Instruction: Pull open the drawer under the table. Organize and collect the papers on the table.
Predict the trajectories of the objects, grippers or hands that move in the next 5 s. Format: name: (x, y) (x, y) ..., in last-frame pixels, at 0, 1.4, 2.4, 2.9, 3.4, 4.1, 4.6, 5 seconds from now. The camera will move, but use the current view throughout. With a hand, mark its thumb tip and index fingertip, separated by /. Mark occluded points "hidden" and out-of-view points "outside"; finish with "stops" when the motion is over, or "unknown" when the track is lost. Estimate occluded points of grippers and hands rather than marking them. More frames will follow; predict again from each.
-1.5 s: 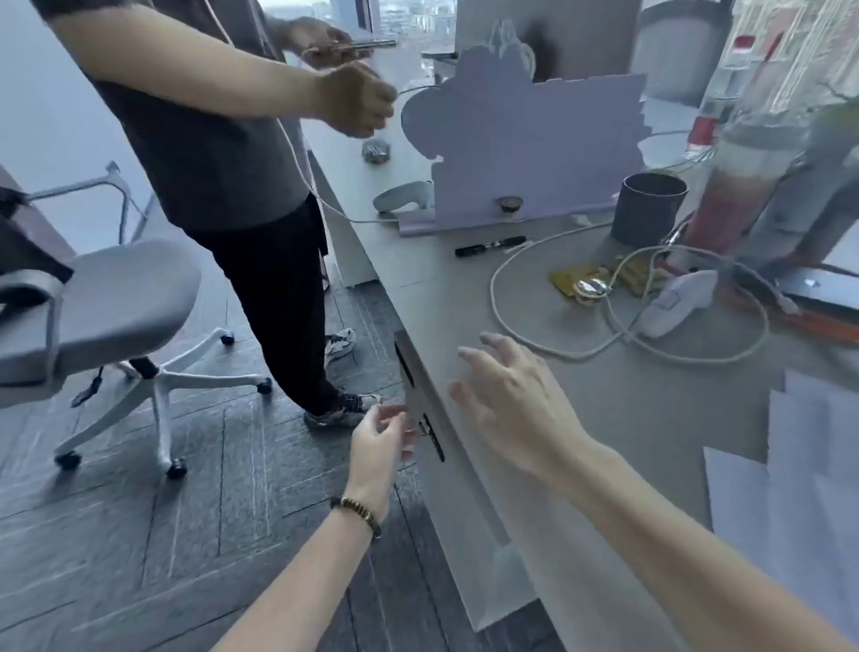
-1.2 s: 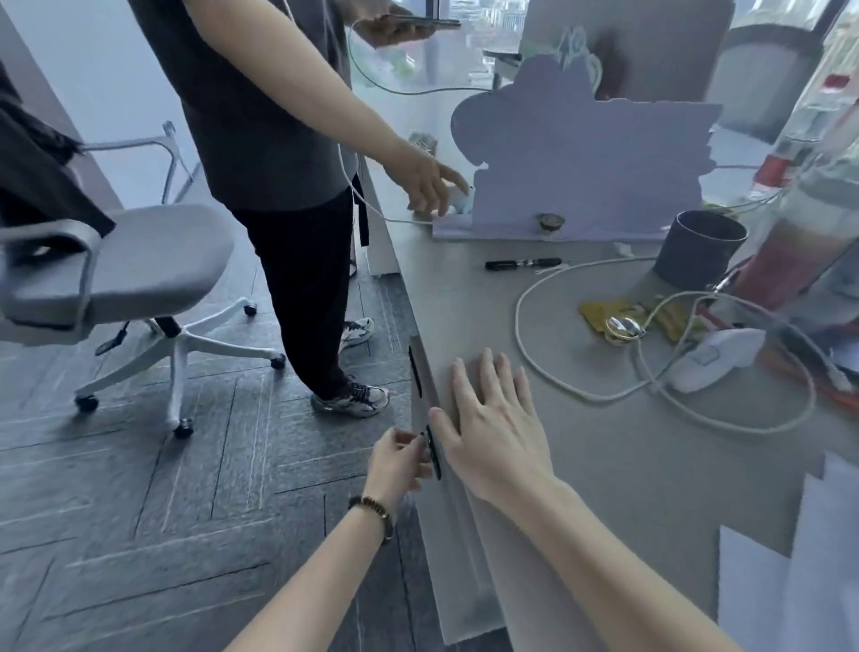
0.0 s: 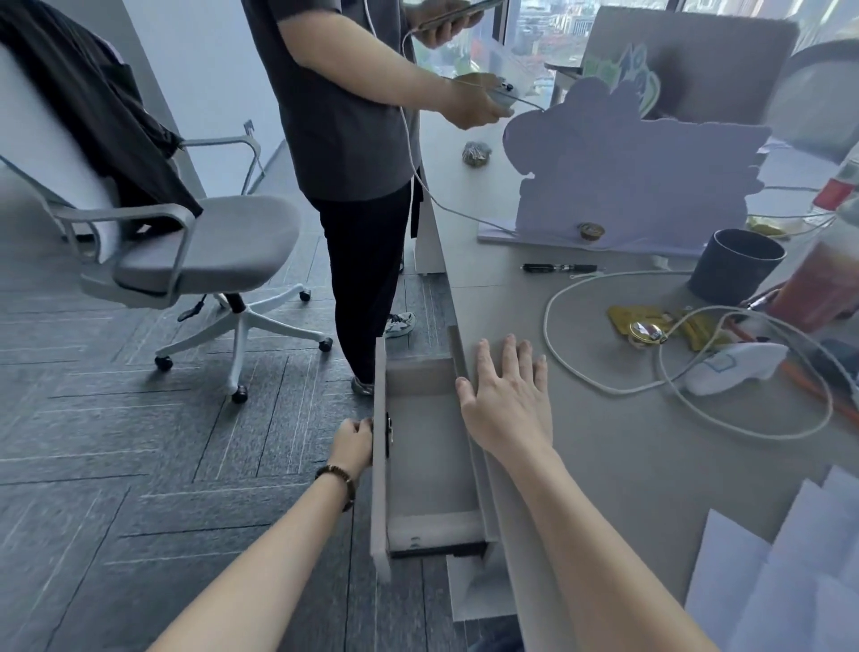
grey desk drawer: (427, 457) (360, 463) (350, 472) (352, 552) (352, 552) hidden hidden hidden
left hand: (366, 420)/(368, 436) (225, 436)/(223, 439) (250, 382)/(253, 380) (444, 361)/(458, 361) outside unknown
right hand: (465, 375)/(487, 336) (467, 376)/(485, 335) (466, 371)/(488, 338) (596, 399)/(628, 356) outside unknown

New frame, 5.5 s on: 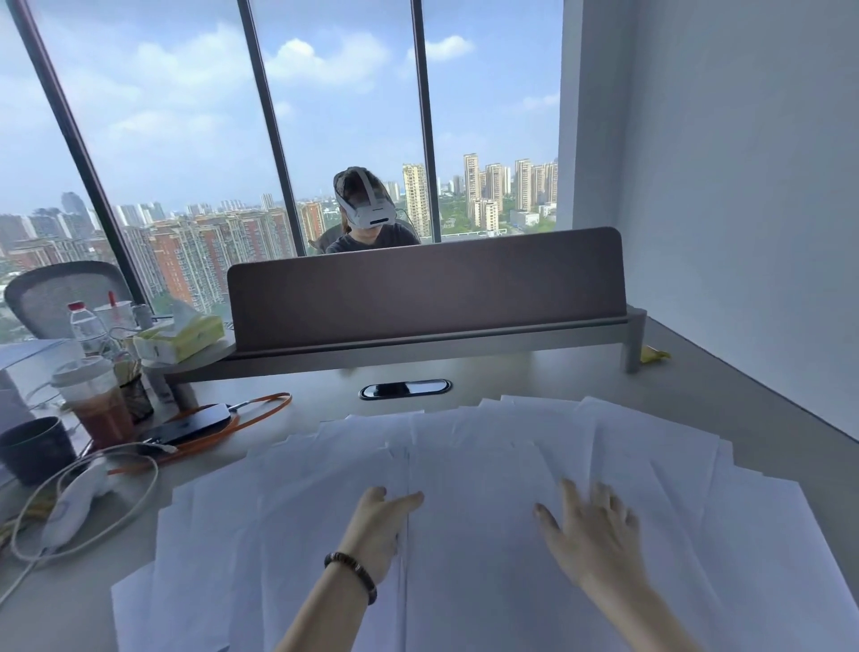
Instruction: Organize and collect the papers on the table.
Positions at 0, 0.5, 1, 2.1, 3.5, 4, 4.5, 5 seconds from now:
stack of white paper sheets: (481, 538) (492, 524) (511, 531) (535, 443) (528, 421) (520, 430) (520, 428) (473, 511)
left hand: (432, 495)/(391, 488) (447, 491)/(433, 494) (458, 500)/(460, 490) (472, 450)/(475, 435) (452, 419)/(454, 403) (477, 435)/(480, 420) (481, 439)/(488, 431) (430, 481)/(432, 488)
right hand: (537, 503)/(562, 479) (553, 502)/(562, 466) (557, 495)/(577, 504) (590, 402)/(596, 397) (645, 343)/(651, 385) (599, 408)/(579, 393) (589, 431)/(577, 413) (606, 512)/(641, 503)

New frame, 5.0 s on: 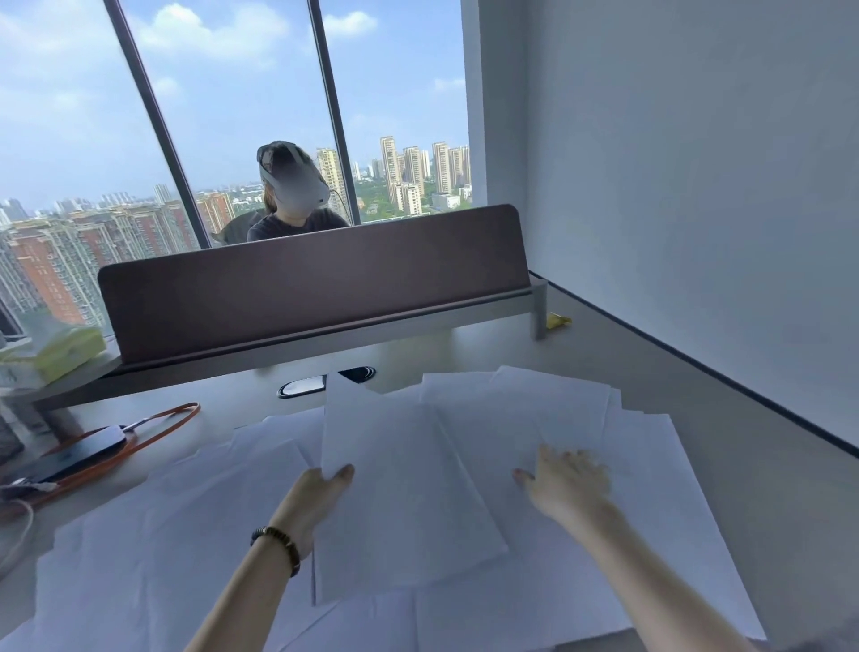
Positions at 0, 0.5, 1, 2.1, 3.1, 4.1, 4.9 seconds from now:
stack of white paper sheets: (400, 491) (421, 490) (445, 502) (489, 490) (481, 504) (502, 504) (504, 485)
left hand: (352, 470)/(356, 476) (378, 458)/(381, 470) (398, 467)/(401, 484) (438, 458)/(442, 474) (434, 466)/(423, 476) (466, 469)/(426, 451) (433, 460)/(401, 445)
right hand: (518, 469)/(548, 455) (518, 462)/(546, 437) (505, 449)/(531, 436) (556, 450)/(552, 448) (535, 442)/(538, 448) (528, 455)/(529, 444) (538, 440)/(535, 408)

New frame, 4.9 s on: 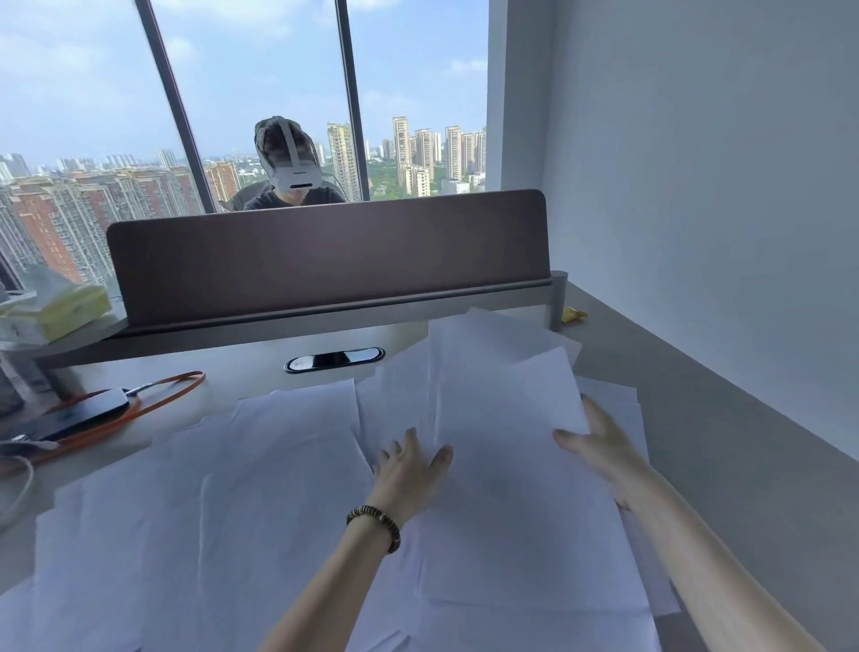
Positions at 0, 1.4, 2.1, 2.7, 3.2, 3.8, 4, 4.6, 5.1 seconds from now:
stack of white paper sheets: (517, 477) (552, 281) (437, 362) (444, 328) (445, 368) (455, 366) (448, 353) (426, 382) (438, 386)
left hand: (446, 447)/(413, 429) (451, 300)/(446, 286) (360, 384)/(363, 373) (375, 343)/(375, 327) (389, 380)/(386, 363) (390, 413)/(389, 405) (372, 391)/(374, 390) (389, 433)/(391, 427) (379, 395)/(386, 383)
right hand: (555, 434)/(554, 401) (628, 293)/(637, 246) (507, 348)/(507, 336) (508, 311)/(519, 293) (505, 350)/(501, 337) (516, 361)/(512, 339) (520, 347)/(512, 326) (488, 386)/(482, 374) (507, 347)/(507, 328)

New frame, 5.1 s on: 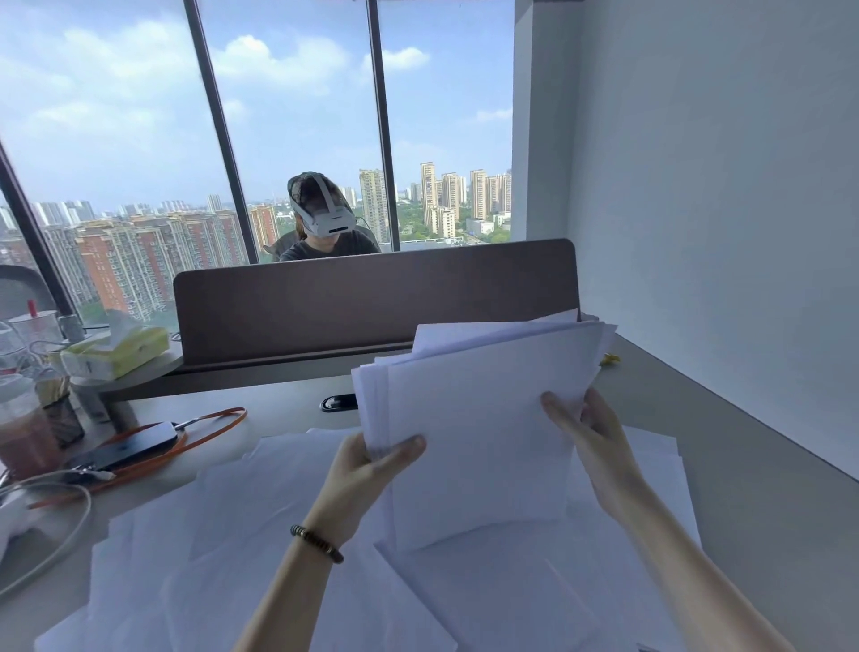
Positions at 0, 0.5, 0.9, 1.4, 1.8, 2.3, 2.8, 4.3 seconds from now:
stack of white paper sheets: (476, 433) (478, 427) (480, 423) (482, 423) (471, 446) (462, 424) (457, 429) (436, 488)
left hand: (421, 441)/(426, 428) (431, 439)/(434, 438) (436, 422)/(437, 418) (453, 447)/(450, 432) (440, 462)/(436, 453) (430, 456)/(432, 450) (415, 463)/(420, 455) (392, 489)/(402, 487)
right hand: (543, 396)/(542, 377) (538, 412)/(546, 377) (540, 383)/(559, 353) (539, 403)/(533, 389) (525, 442)/(517, 432) (523, 437)/(514, 418) (525, 434)/(515, 417) (536, 484)/(530, 500)

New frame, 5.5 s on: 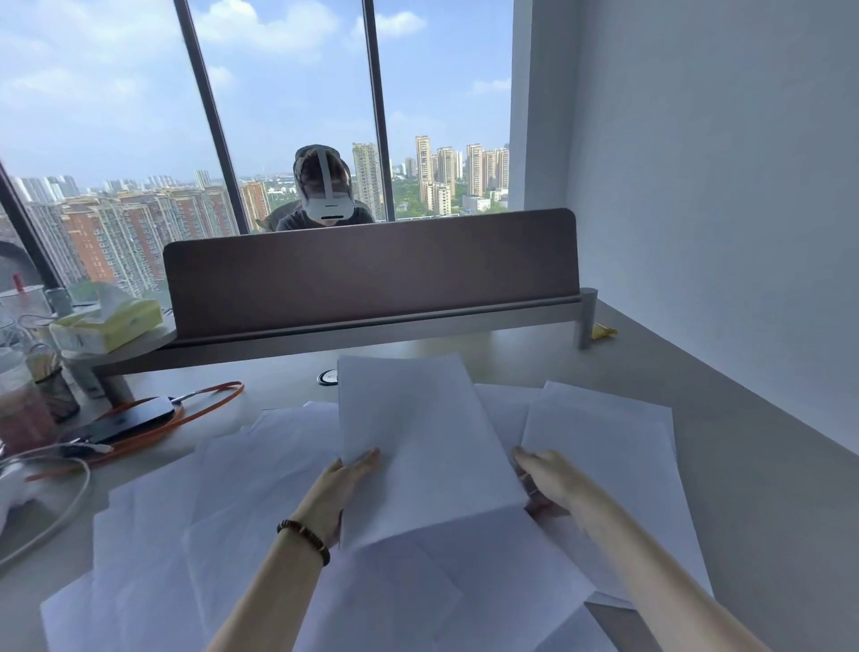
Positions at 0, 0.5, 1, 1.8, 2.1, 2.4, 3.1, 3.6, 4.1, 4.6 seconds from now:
stack of white paper sheets: (419, 450) (385, 463) (404, 471) (426, 473) (434, 473) (443, 477) (439, 478) (426, 479) (463, 467) (477, 456)
loose bunch of white paper sheets: (591, 491) (547, 492) (544, 500) (566, 503) (573, 498) (572, 504) (572, 467) (567, 418) (508, 468) hidden
left hand: (384, 455)/(392, 456) (346, 463)/(352, 463) (363, 472)/(372, 473) (392, 463)/(396, 466) (397, 465)/(400, 466) (408, 466)/(407, 470) (398, 464)/(405, 471) (398, 468)/(408, 473) (407, 437)/(413, 442) (421, 463)/(426, 448)
right hand: (508, 452)/(512, 484) (535, 456)/(563, 484) (508, 495)/(517, 475) (609, 453)/(622, 462) (610, 451)/(639, 461) (604, 465)/(623, 468) (581, 415)/(576, 414) (560, 320)/(545, 318) (550, 428)/(546, 426) (529, 438)/(522, 415)

